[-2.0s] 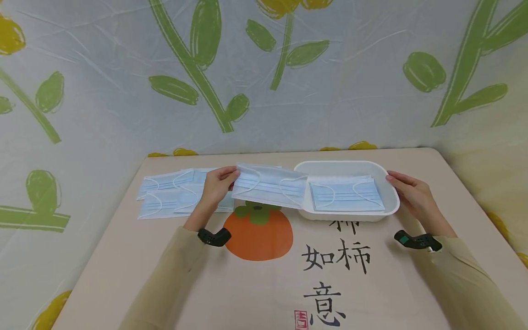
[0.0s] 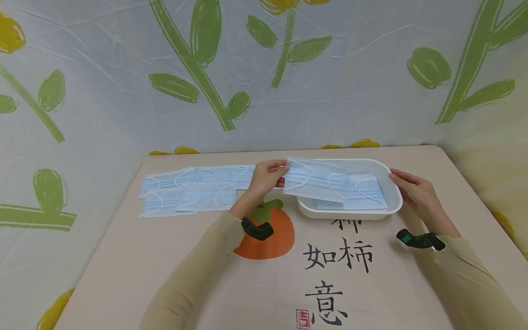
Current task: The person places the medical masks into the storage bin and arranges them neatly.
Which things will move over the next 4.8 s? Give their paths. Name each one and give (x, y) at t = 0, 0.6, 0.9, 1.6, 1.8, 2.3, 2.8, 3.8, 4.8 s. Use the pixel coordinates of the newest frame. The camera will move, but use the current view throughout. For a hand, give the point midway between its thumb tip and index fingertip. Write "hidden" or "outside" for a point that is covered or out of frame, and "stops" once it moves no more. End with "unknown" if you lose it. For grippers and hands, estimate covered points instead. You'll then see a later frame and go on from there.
light blue medical mask: (318, 180) (331, 178) (337, 176) (350, 179) (353, 181) (356, 181) (354, 182) (354, 186) (352, 189)
left hand: (298, 165) (309, 163) (315, 162) (329, 166) (332, 166) (337, 168) (336, 169) (335, 174) (330, 176)

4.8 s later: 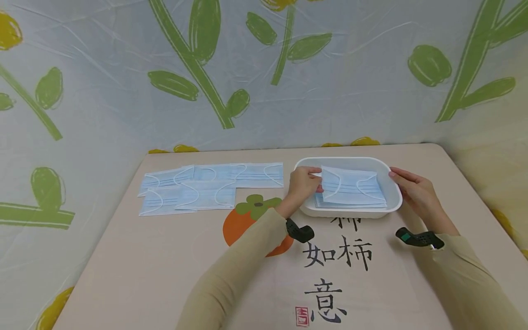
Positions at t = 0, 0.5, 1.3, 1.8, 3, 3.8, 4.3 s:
left hand: (330, 174) (325, 173) (317, 168) (309, 167) (278, 175) (255, 179) (240, 183)

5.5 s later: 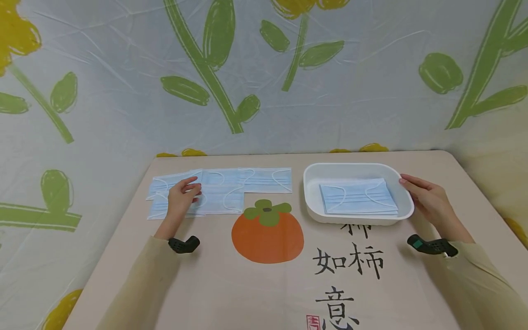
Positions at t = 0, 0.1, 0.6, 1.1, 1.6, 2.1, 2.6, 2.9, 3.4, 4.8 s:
light blue medical mask: (214, 200) (214, 200) (214, 200) (214, 200) (214, 200) (216, 200) (217, 201) (217, 200) (219, 200) (245, 196)
left hand: (207, 182) (204, 181) (196, 184) (192, 189) (195, 191) (198, 194) (199, 195) (199, 195) (197, 193) (218, 184)

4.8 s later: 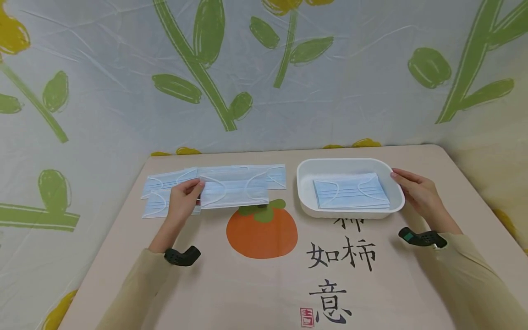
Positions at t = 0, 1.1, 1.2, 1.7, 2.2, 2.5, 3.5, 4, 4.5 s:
light blue medical mask: (234, 191) (263, 181) (267, 180) (290, 180) (304, 183) (307, 183) (316, 184) (323, 180) (336, 177)
left hand: (211, 182) (239, 171) (243, 170) (265, 168) (280, 171) (285, 171) (299, 172) (308, 168) (322, 164)

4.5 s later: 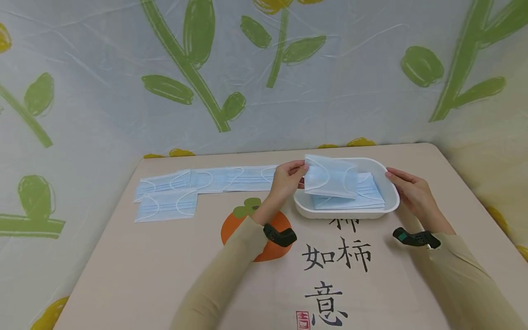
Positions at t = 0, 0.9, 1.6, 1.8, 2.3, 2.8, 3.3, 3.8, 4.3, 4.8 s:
light blue medical mask: (331, 177) (350, 178) (351, 182) (349, 185) (348, 184) (349, 180) (349, 186) (348, 189) stops
left hand: (316, 165) (339, 166) (336, 169) (332, 172) (329, 172) (330, 170) (331, 174) (327, 178) (326, 175) (321, 170)

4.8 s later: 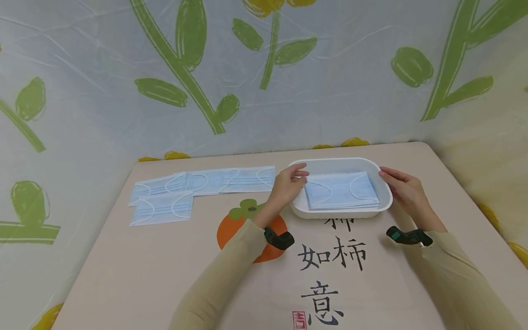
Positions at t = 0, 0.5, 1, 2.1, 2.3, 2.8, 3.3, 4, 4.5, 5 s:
left hand: (315, 171) (297, 171) (275, 175) (235, 173) (234, 171) (227, 168) (228, 171) (231, 175) stops

